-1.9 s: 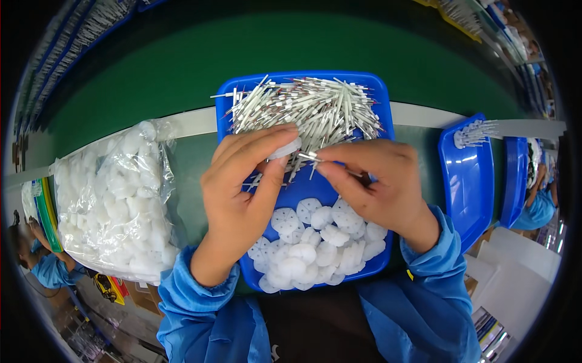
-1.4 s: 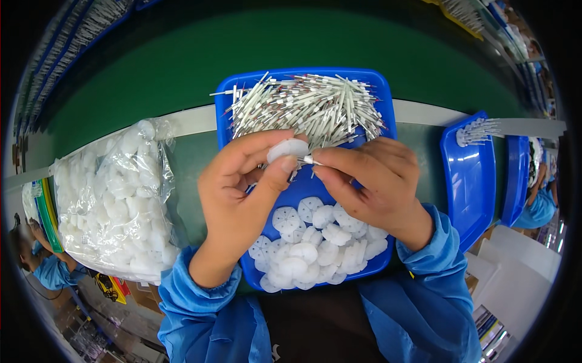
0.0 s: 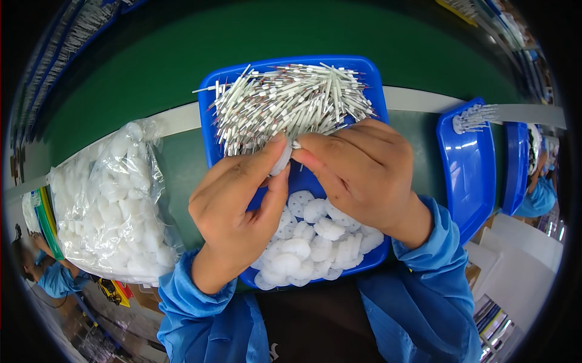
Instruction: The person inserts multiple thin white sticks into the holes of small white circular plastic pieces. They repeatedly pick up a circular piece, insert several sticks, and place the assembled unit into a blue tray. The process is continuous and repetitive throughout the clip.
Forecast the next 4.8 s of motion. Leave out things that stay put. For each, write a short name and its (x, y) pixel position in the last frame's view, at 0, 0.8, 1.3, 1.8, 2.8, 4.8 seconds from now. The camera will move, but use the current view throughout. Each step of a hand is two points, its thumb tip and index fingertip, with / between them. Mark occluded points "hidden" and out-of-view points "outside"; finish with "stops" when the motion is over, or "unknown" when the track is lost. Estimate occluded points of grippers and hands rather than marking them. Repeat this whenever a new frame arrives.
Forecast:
white perforated plastic disc: (282, 157) (301, 168) (307, 177) (310, 178) (258, 139) (294, 163)
thin white stick: (298, 145) hidden hidden (333, 183) (293, 167) hidden
left hand: (277, 171)/(279, 138) (283, 175)/(277, 188) (291, 182)/(281, 190) (286, 183)/(287, 187) (262, 148)/(259, 119) (289, 175)/(294, 148)
right hand: (303, 159)/(311, 143) (312, 173)/(300, 143) (315, 178)/(309, 150) (332, 166)/(331, 155) (307, 157)/(303, 141) (306, 169)/(298, 138)

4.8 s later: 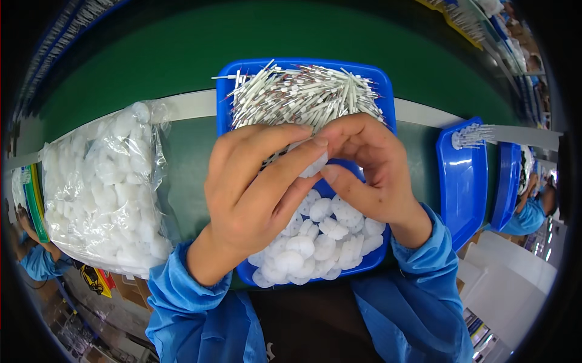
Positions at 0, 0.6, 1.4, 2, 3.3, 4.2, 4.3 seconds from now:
white perforated plastic disc: (312, 161) (274, 141) (283, 133) (297, 141) (308, 161) (327, 169) (326, 173)
thin white stick: hidden (291, 181) (318, 162) (308, 177) hidden hidden hidden
thin white stick: hidden (281, 185) (304, 174) hidden hidden hidden hidden
left hand: (303, 173)/(316, 146) (282, 148)/(282, 112) (283, 147)/(286, 113) (288, 153)/(298, 125) (306, 175)/(314, 141) (310, 181)/(321, 148) (311, 182)/(323, 150)
right hand: (322, 168)/(319, 137) (350, 160)/(342, 151) (328, 158)/(324, 140) (316, 154)/(323, 147) (324, 167)/(324, 135) (337, 179)/(338, 146) (338, 178)/(338, 147)

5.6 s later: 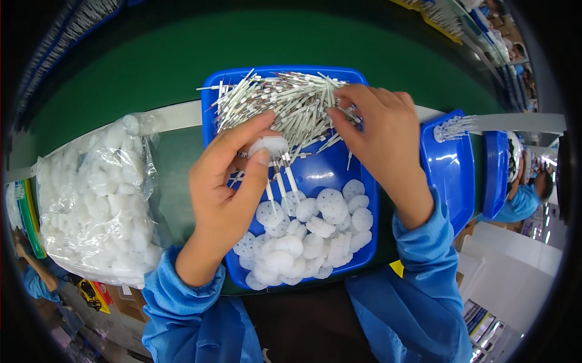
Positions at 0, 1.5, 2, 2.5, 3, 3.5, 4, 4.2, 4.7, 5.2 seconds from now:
white perforated plastic disc: (269, 146) (265, 136) (279, 145) (282, 157) (287, 161) (296, 167) (288, 162) (261, 149) (266, 148) (280, 146)
thin white stick: (270, 192) (279, 174) (284, 181) (297, 188) hidden hidden hidden (268, 196) (281, 183) (280, 184)
thin white stick: (281, 186) (283, 171) (288, 177) (301, 185) hidden hidden hidden (277, 185) (289, 179) (286, 185)
thin white stick: (292, 181) (295, 161) (301, 173) hidden hidden hidden hidden (283, 177) (293, 167) (291, 181)
thin white stick: (346, 113) (312, 151) (303, 150) (295, 151) hidden hidden hidden (285, 182) (301, 171) (306, 173)
thin white stick: hidden hidden hidden hidden hidden hidden hidden hidden (338, 145) (314, 151)
left hand: (262, 150)/(271, 121) (265, 157)/(266, 124) (268, 161)/(278, 132) (273, 173)/(278, 144) (290, 183)/(284, 142) (290, 183)/(296, 153) (290, 179)/(294, 141) (261, 156)/(272, 131) (256, 170)/(275, 124) (266, 163)/(272, 132)
right hand: (341, 115)/(344, 104) (304, 159)/(303, 143) (299, 163)/(302, 152) (299, 161)/(304, 151) (309, 168)/(305, 133) (307, 175)/(301, 141) (321, 158)/(319, 151) (313, 187)/(309, 181) (345, 151)/(344, 136) (316, 160)/(312, 140)

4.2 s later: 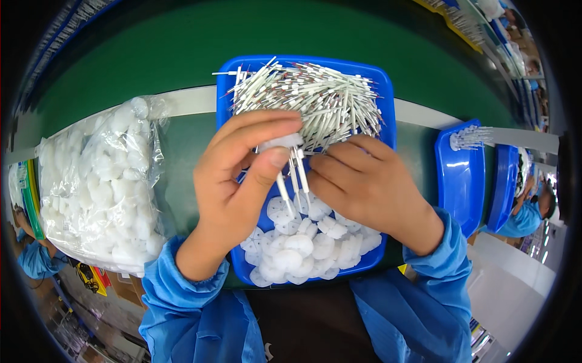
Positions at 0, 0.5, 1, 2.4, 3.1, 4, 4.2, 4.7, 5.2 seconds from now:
white perforated plastic disc: (280, 142) (285, 141) (299, 140) (297, 140) (299, 156) (311, 162) (313, 164) (317, 165) (307, 178)
thin white stick: (284, 192) (297, 180) (297, 181) (314, 181) (328, 188) hidden hidden hidden hidden
thin white stick: (295, 181) (306, 176) (302, 182) (320, 178) hidden hidden hidden hidden hidden
thin white stick: (301, 174) (312, 164) (309, 178) (326, 170) hidden hidden hidden hidden hidden
thin white stick: (304, 180) (319, 168) (324, 171) (330, 172) (339, 178) hidden hidden hidden hidden
thin white stick: hidden (361, 145) (334, 149) (321, 138) (322, 149) hidden hidden hidden hidden
left hand: (280, 150)/(294, 124) (271, 163)/(297, 116) (283, 157)/(293, 124) (289, 158)/(294, 127) (307, 176)/(297, 131) (310, 180)/(315, 134) (307, 180)/(318, 136) (305, 180)/(319, 139) (314, 204)/(318, 156)
right hand: (328, 185)/(325, 178) (367, 151)/(368, 136) (335, 158)/(334, 137) (325, 149)/(338, 143) (320, 158)/(323, 140) (327, 171)/(325, 141) (323, 175)/(326, 143) (326, 177)/(328, 144) (371, 156)/(370, 149)

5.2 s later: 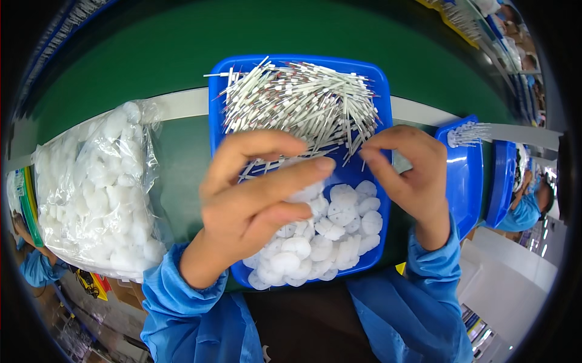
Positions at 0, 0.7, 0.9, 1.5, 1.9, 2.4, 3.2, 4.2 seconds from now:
white perforated plastic disc: (304, 181) (284, 141) (280, 140) (299, 153) (314, 175) (321, 180) (441, 150) (447, 146)
thin white stick: hidden (297, 180) (274, 180) (291, 191) hidden hidden hidden hidden
thin white stick: hidden (309, 172) (280, 184) hidden hidden hidden hidden hidden
thin white stick: hidden (313, 176) (287, 175) hidden hidden hidden hidden hidden
thin white stick: hidden (317, 167) (294, 179) hidden hidden hidden hidden hidden
thin white stick: hidden (322, 168) (304, 174) (319, 180) hidden hidden hidden hidden
thin white stick: hidden (377, 136) (337, 142) hidden hidden hidden hidden hidden
left hand: (312, 209)/(315, 159) (269, 164)/(295, 114) (269, 162)/(286, 112) (281, 164)/(290, 125) (283, 181)/(306, 150) (297, 185)/(305, 172) (262, 200)/(275, 188) (287, 169)/(293, 157)
right hand: (369, 156)/(368, 149) (381, 139)/(389, 124) (346, 150)/(349, 134) (339, 175)/(343, 156) (337, 183)/(342, 177) (334, 182)/(338, 173) (443, 165)/(447, 161) (366, 169)/(369, 162)

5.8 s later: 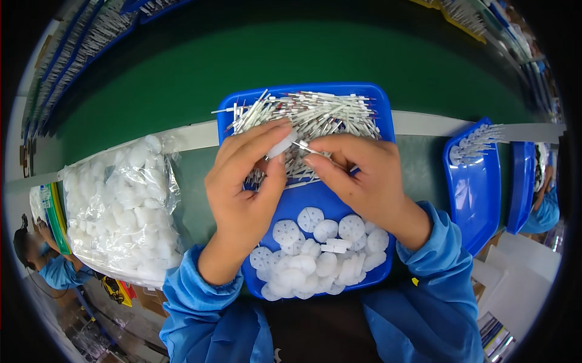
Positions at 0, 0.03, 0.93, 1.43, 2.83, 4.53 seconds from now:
white perforated plastic disc: (282, 144) (285, 146) (292, 158) (313, 172) (295, 153) (289, 158)
thin white stick: (317, 152) (319, 153) (321, 166) hidden (314, 191) hidden
thin white stick: hidden hidden hidden hidden (336, 168) (304, 149)
left hand: (280, 158)/(284, 126) (281, 159)/(287, 126) (282, 169)/(288, 149) (304, 186)/(298, 184) (290, 160)/(290, 134) (288, 171)/(289, 141)
right hand: (311, 163)/(312, 149) (311, 161)/(313, 148) (314, 170)/(315, 149) (323, 173)/(313, 143) (340, 177)/(343, 162) (313, 160)/(318, 149)

